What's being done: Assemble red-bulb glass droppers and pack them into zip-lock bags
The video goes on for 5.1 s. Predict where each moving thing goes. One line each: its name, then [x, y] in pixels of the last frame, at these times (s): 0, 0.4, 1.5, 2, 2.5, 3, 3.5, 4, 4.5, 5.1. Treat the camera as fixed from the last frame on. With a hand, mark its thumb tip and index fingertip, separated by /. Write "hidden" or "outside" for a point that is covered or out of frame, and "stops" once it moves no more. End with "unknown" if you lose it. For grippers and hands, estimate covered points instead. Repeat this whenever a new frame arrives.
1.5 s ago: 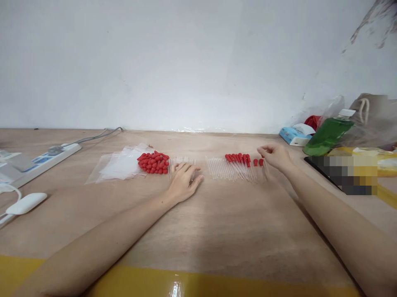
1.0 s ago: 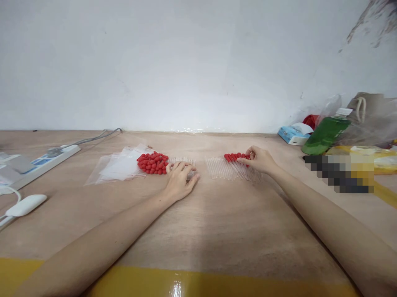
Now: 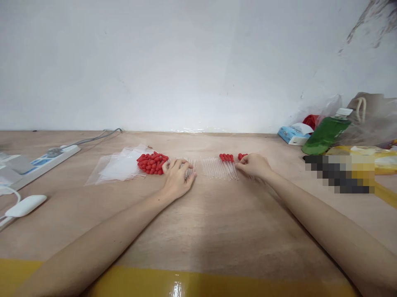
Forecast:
red rubber bulb: hidden hidden [162, 153] [200, 177] [198, 176] [200, 184] [200, 186] [201, 185] [200, 184] [242, 161]
clear glass dropper tube: hidden hidden [238, 159] [210, 178] [209, 179] [210, 184] [210, 186] [210, 185] [210, 185] hidden
red-bulb glass dropper: [226, 164] [216, 165] stops
left hand: [194, 172]/[192, 169] [166, 157]/[162, 152] [169, 150]/[164, 153] [200, 179]/[204, 178] [199, 179]/[204, 177] [202, 185]/[205, 186] [203, 188]/[205, 187] [204, 187]/[206, 185] [202, 186]/[203, 186] [198, 185]/[200, 169]
right hand: [238, 165]/[242, 170] [235, 164]/[241, 171] [240, 160]/[237, 158] [217, 182]/[215, 184] [216, 183]/[215, 187] [218, 185]/[215, 187] [217, 186]/[215, 190] [213, 185]/[214, 191] [217, 186]/[221, 189] [243, 163]/[243, 161]

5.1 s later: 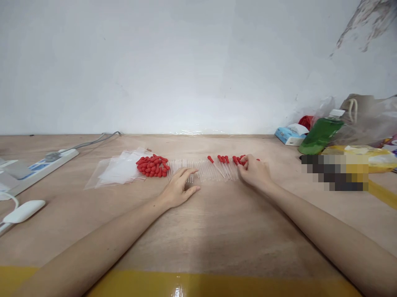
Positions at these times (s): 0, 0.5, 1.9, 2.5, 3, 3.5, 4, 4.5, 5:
red rubber bulb: hidden hidden [165, 162] [168, 166] [167, 168] [196, 182] [197, 181] [199, 189] [199, 190]
clear glass dropper tube: hidden hidden hidden [217, 175] [215, 175] [213, 181] [210, 182] [210, 189] [209, 190]
left hand: [198, 186]/[200, 171] [194, 181]/[196, 175] [164, 164]/[167, 167] [166, 165]/[173, 166] [164, 169]/[166, 169] [201, 185]/[195, 184] [201, 185]/[203, 181] [202, 190]/[205, 191] [204, 193]/[205, 191]
right hand: [241, 163]/[241, 162] [239, 164]/[239, 166] [229, 166]/[231, 168] [220, 182]/[214, 176] [221, 182]/[215, 177] [219, 184]/[215, 182] [217, 186]/[213, 185] [216, 189]/[213, 190] [214, 190]/[216, 196]

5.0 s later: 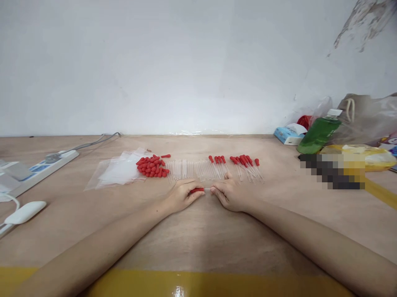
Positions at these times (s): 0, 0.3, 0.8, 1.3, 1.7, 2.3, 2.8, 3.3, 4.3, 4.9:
red rubber bulb: [198, 191] [200, 181] [237, 158] hidden hidden hidden hidden hidden hidden hidden
clear glass dropper tube: [209, 190] [209, 181] hidden hidden hidden hidden hidden hidden hidden hidden
red rubber bulb: [166, 156] [166, 156] [166, 156] [166, 156] [166, 156] [166, 156] [166, 156] [175, 163] [193, 181] [194, 181]
left hand: [203, 193]/[205, 191] [202, 183]/[203, 176] [196, 183]/[197, 173] [196, 183]/[197, 173] [196, 183]/[197, 174] [196, 183]/[197, 174] [191, 174]/[192, 167] [176, 151]/[176, 150] [196, 184]/[200, 179] [197, 184]/[199, 182]
right hand: [214, 190]/[216, 196] [213, 182]/[212, 186] [246, 163]/[243, 162] [228, 163]/[232, 164] [229, 161]/[231, 161] [228, 163]/[230, 166] [227, 162]/[230, 168] [220, 184]/[213, 180] [215, 185]/[213, 185] [213, 186]/[213, 187]

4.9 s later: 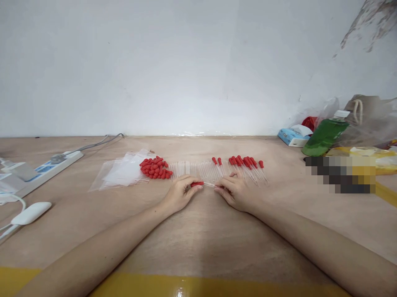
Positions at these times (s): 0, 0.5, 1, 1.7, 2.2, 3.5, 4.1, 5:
red rubber bulb: [198, 183] [200, 189] [199, 190] [207, 170] [228, 159] stops
clear glass dropper tube: [211, 186] [210, 189] [211, 190] [218, 177] hidden hidden hidden hidden
red rubber bulb: hidden hidden hidden hidden hidden [154, 158] [176, 160] [199, 188]
clear glass dropper tube: hidden hidden hidden hidden hidden [230, 164] [230, 170] [211, 187]
left hand: [201, 186]/[203, 184] [204, 191]/[205, 192] [204, 192]/[206, 192] [197, 184]/[197, 172] [193, 184]/[195, 179] [157, 161]/[156, 161] [176, 162]/[178, 157] [203, 189]/[204, 190]
right hand: [218, 189]/[217, 189] [217, 188]/[215, 190] [216, 189]/[218, 195] [224, 178]/[222, 182] [229, 165]/[236, 173] [235, 171]/[231, 167] [232, 175]/[229, 169] [219, 190]/[211, 189]

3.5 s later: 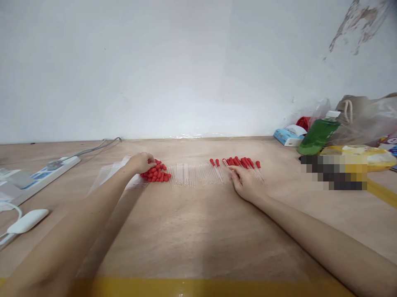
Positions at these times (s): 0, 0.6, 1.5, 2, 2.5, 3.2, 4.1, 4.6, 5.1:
red rubber bulb: [152, 162] [174, 163] [197, 190] [198, 193] [198, 194] [229, 159] hidden hidden hidden
clear glass dropper tube: [228, 166] [227, 171] [209, 189] [209, 193] [208, 194] hidden hidden hidden hidden
red rubber bulb: hidden hidden hidden hidden hidden hidden [162, 176] [160, 167] [197, 190]
clear glass dropper tube: hidden hidden hidden hidden hidden hidden hidden [226, 159] [216, 185]
left hand: [155, 165]/[154, 165] [174, 166]/[176, 160] [202, 191]/[203, 192] [202, 194]/[204, 197] [203, 196]/[205, 197] [169, 172]/[168, 169] [170, 177]/[171, 173] [170, 166]/[172, 164] [201, 194]/[200, 185]
right hand: [232, 172]/[228, 168] [229, 177]/[226, 170] [217, 192]/[210, 191] [216, 192]/[212, 194] [213, 194]/[214, 200] [235, 164]/[233, 167] [223, 170]/[226, 176] [226, 162]/[227, 163] [222, 190]/[219, 189]

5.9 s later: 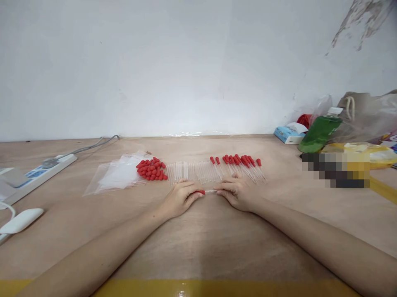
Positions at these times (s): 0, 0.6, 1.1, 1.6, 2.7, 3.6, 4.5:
red rubber bulb: [201, 192] [201, 194] [199, 194] [226, 159] hidden hidden hidden
clear glass dropper tube: [212, 191] [210, 193] [210, 194] [233, 171] hidden hidden hidden
red rubber bulb: hidden hidden hidden hidden [157, 163] [149, 161] [202, 185]
clear glass dropper tube: hidden hidden hidden hidden hidden [224, 169] [214, 185]
left hand: [202, 194]/[206, 194] [204, 196]/[206, 196] [204, 197]/[205, 197] [196, 191]/[198, 174] [165, 164]/[163, 164] [152, 162]/[152, 163] [201, 188]/[205, 185]
right hand: [219, 191]/[216, 193] [219, 192]/[216, 195] [214, 193]/[214, 197] [233, 166]/[236, 174] [220, 165]/[222, 170] [229, 174]/[225, 169] [220, 187]/[218, 188]

